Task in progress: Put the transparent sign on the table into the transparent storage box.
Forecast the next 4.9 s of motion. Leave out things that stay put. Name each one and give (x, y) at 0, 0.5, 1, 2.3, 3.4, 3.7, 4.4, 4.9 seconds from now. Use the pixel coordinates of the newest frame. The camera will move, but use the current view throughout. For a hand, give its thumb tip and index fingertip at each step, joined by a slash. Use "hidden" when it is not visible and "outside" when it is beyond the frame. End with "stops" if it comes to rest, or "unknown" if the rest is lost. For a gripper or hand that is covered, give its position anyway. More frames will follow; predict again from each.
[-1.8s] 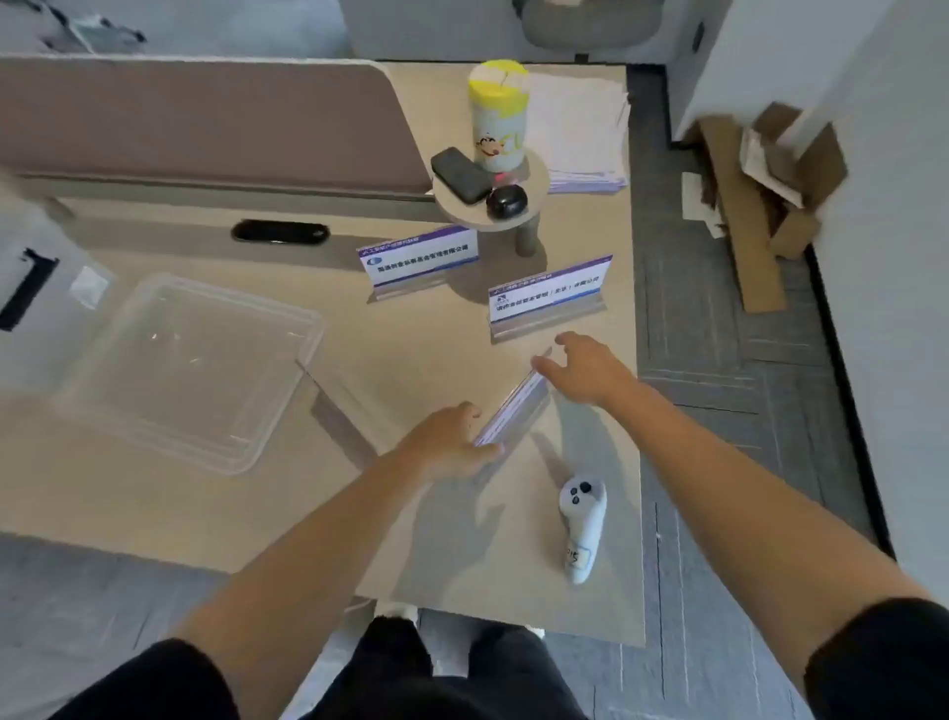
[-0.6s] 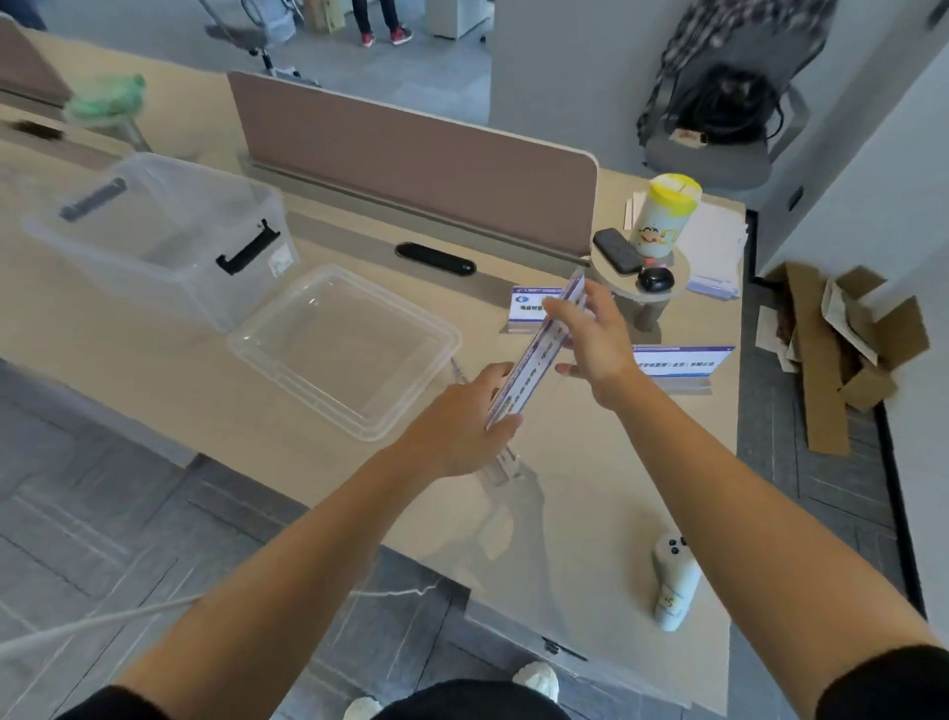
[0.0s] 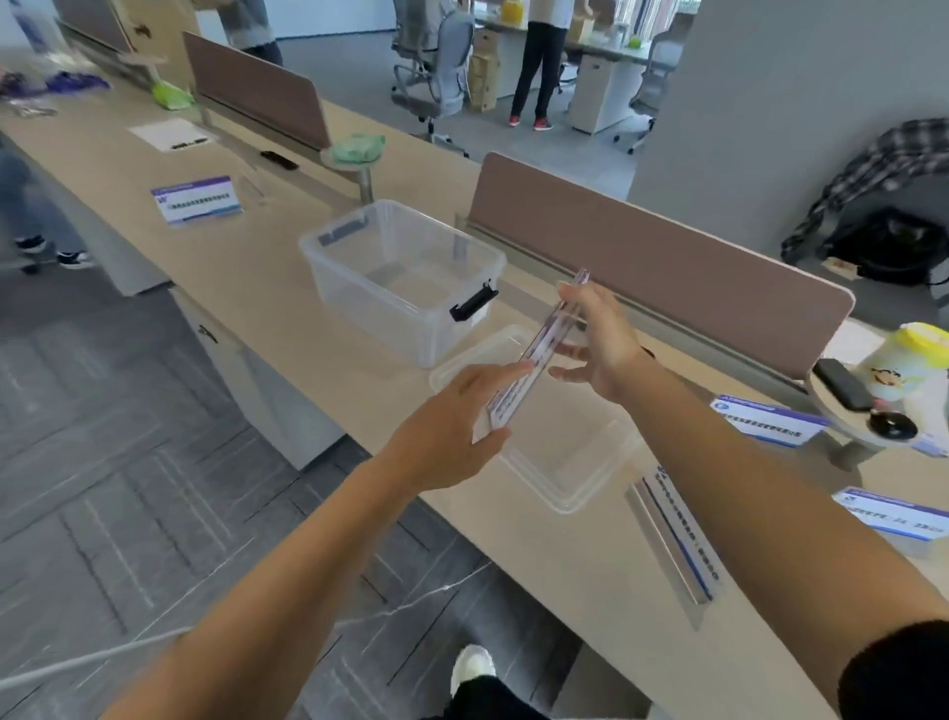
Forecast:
clear acrylic sign with purple-white card: (531, 361) (454, 271) (402, 224) (402, 279) (369, 275) (367, 275) (360, 271) (368, 266)
left hand: (510, 424)/(530, 359) (424, 314)/(432, 254) (364, 246)/(371, 204) (345, 234)/(354, 224) (338, 237)/(352, 216) (338, 237)/(352, 217) (337, 239)/(353, 218) (343, 223)/(354, 224)
right hand: (559, 292)/(562, 294) (462, 209)/(474, 215) (396, 157)/(416, 172) (394, 248)/(421, 229) (346, 256)/(378, 239) (344, 256)/(376, 238) (336, 250)/(370, 235) (378, 243)/(384, 243)

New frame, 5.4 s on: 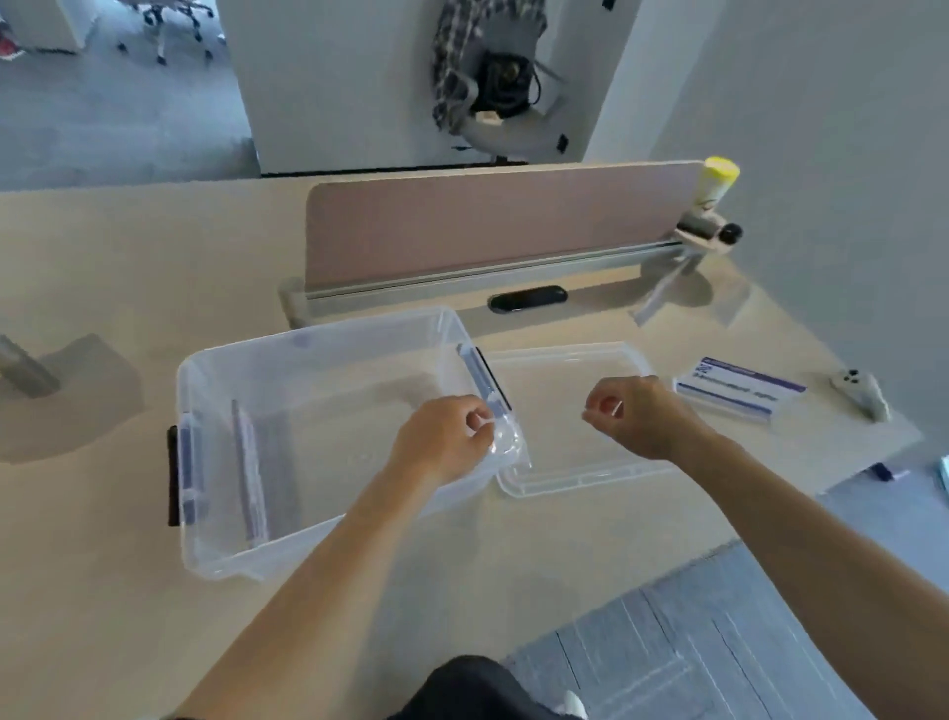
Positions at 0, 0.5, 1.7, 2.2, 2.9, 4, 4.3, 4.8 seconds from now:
clear acrylic sign with purple-white card: (737, 389) (737, 389) (750, 374) (747, 364) (783, 352) (515, 369) (415, 366) (339, 401)
left hand: (489, 424)/(490, 423) (731, 436)/(727, 438) (737, 376)/(720, 382) (750, 386)/(740, 396) (814, 409)/(809, 359) (567, 448)/(536, 393) (451, 446)/(427, 388) (248, 457)/(243, 438)
right hand: (585, 414)/(589, 413) (839, 455)/(833, 454) (768, 358)/(757, 357) (745, 336)/(727, 324) (755, 323)/(728, 283) (482, 330)/(457, 283) (386, 329)/(387, 286) (310, 359)/(329, 316)

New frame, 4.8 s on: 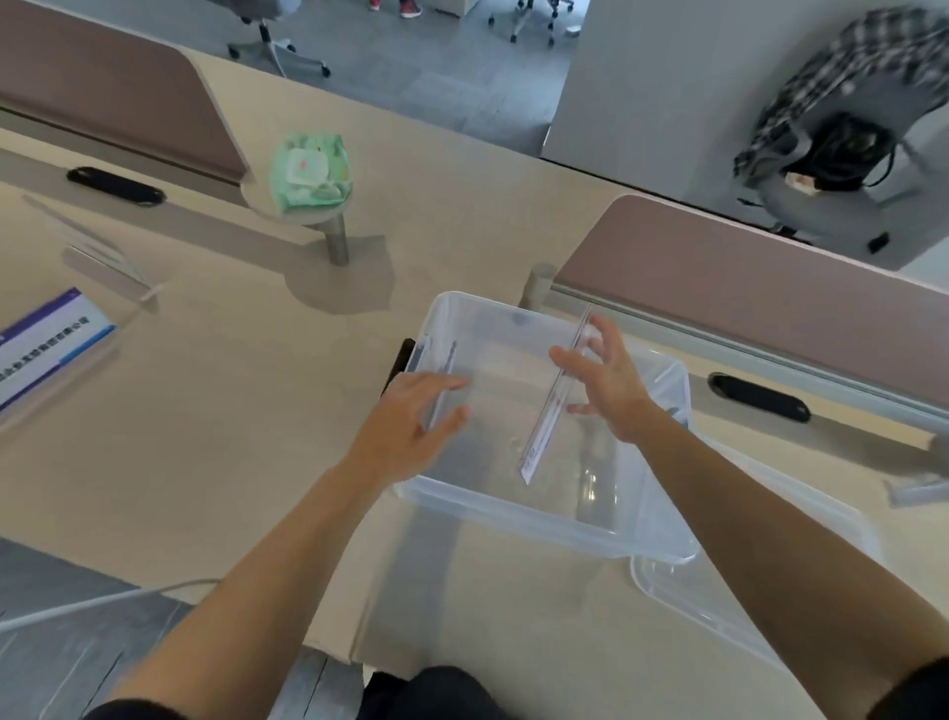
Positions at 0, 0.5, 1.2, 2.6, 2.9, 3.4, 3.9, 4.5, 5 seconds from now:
clear acrylic sign with purple-white card: (553, 401) (505, 421) (510, 430) (465, 418) stops
left hand: (467, 405)/(464, 384) (445, 388)/(427, 341) (442, 387)/(431, 346) (433, 387)/(428, 345) (433, 385)/(429, 344) (433, 387)/(428, 345) (456, 401)/(451, 380) (740, 594)/(744, 593) outside
right hand: (551, 350)/(581, 319) (497, 380)/(520, 352) (498, 425)/(523, 365) (443, 424)/(472, 361) (443, 421)/(474, 360) (445, 423)/(474, 363) (546, 416)/(554, 421) outside outside

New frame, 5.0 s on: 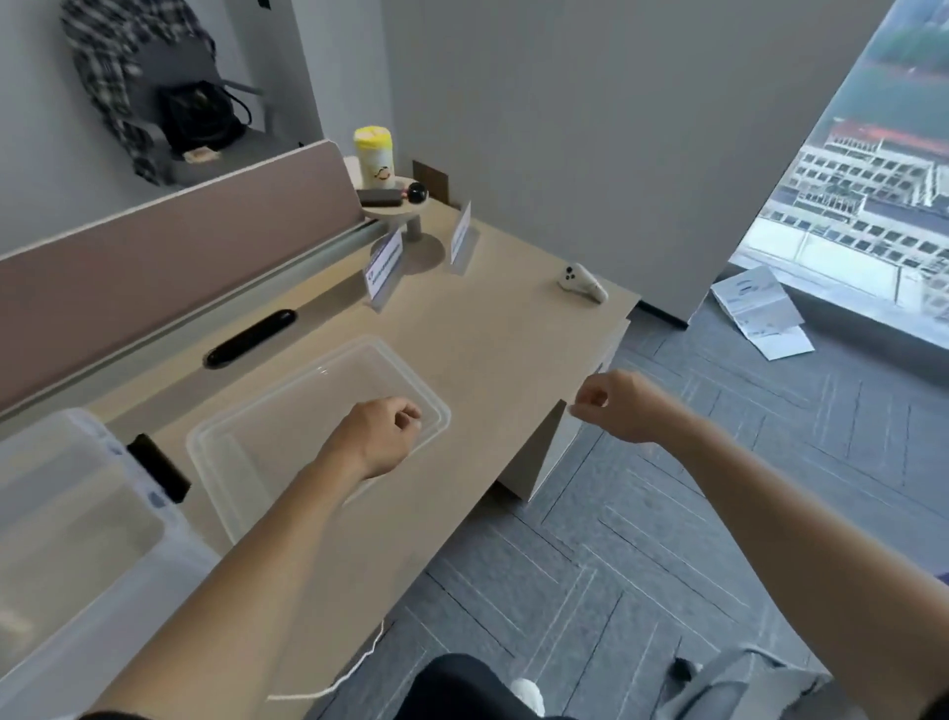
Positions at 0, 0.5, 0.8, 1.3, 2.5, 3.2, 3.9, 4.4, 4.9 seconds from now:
clear acrylic sign with purple-white card: (463, 236) (463, 236) (463, 236) (463, 236) (470, 220) (506, 186) (485, 258) (345, 297) (125, 403)
left hand: (417, 421)/(419, 418) (447, 351)/(448, 351) (460, 298)/(462, 301) (467, 264)/(466, 267) (465, 231)/(459, 240) (533, 186)/(509, 171) (516, 300)/(501, 252) (418, 298)/(377, 284) (234, 422)/(93, 447)
right hand: (570, 409)/(582, 414) (558, 315)/(565, 318) (558, 258)/(562, 263) (530, 215)/(533, 220) (471, 181)/(470, 198) (486, 142)/(484, 155) (451, 187)/(433, 209) (299, 272)/(267, 273) (78, 392)/(21, 379)

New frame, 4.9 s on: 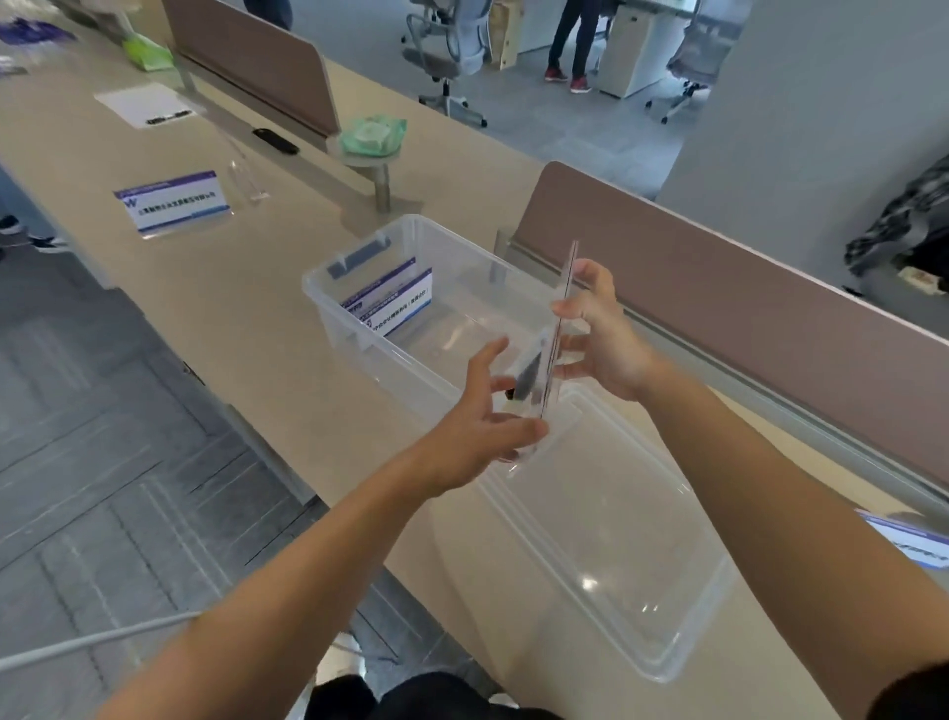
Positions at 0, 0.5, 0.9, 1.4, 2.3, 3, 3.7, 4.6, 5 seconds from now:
clear acrylic sign with purple-white card: (553, 338) (485, 279) (487, 268) (451, 315) (430, 336) (421, 327) (419, 326) (424, 316) (424, 316)
left hand: (550, 427)/(514, 334) (442, 336)/(446, 268) (431, 279)/(444, 255) (374, 273)/(386, 262) (375, 273)/(380, 235) (374, 272)/(380, 232) (373, 272)/(380, 232) (476, 345)/(479, 352) (605, 532)/(611, 535)
right hand: (550, 308)/(556, 273) (453, 247)/(503, 205) (472, 234)/(515, 195) (436, 282)/(477, 263) (409, 316)/(445, 288) (393, 302)/(434, 280) (390, 299)/(431, 275) (551, 443)/(566, 453) outside

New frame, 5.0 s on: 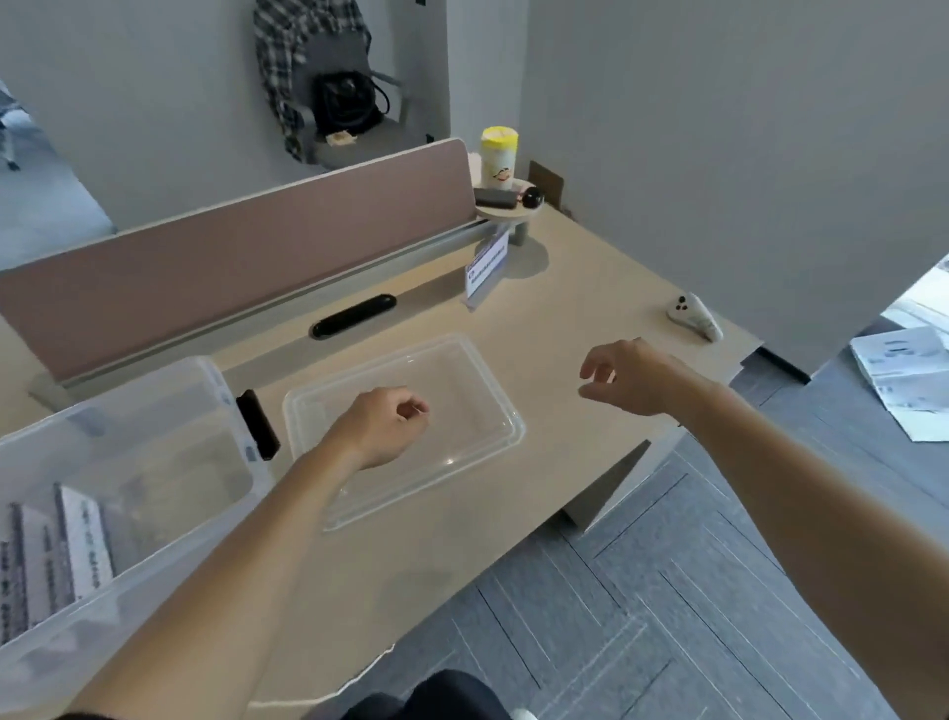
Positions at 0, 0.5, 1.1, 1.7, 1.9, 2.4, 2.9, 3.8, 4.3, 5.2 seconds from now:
clear acrylic sign with purple-white card: (486, 264) (486, 264) (486, 264) (486, 264) (488, 266) (495, 262) (522, 247) (583, 269) (509, 360) (128, 443)
left hand: (426, 412)/(430, 411) (542, 322)/(544, 322) (532, 290)/(530, 288) (474, 269)/(470, 287) (464, 272)/(465, 284) (468, 269)/(478, 272) (486, 252)/(502, 261) (579, 292)/(574, 310) (554, 406)/(511, 407) (205, 527)/(102, 493)
right hand: (578, 388)/(583, 378) (667, 308)/(671, 307) (614, 248)/(616, 253) (518, 230)/(519, 239) (504, 241)/(503, 251) (507, 241)/(502, 242) (539, 219)/(532, 230) (577, 206)/(575, 224) (474, 283)/(460, 293) (55, 390)/(67, 378)

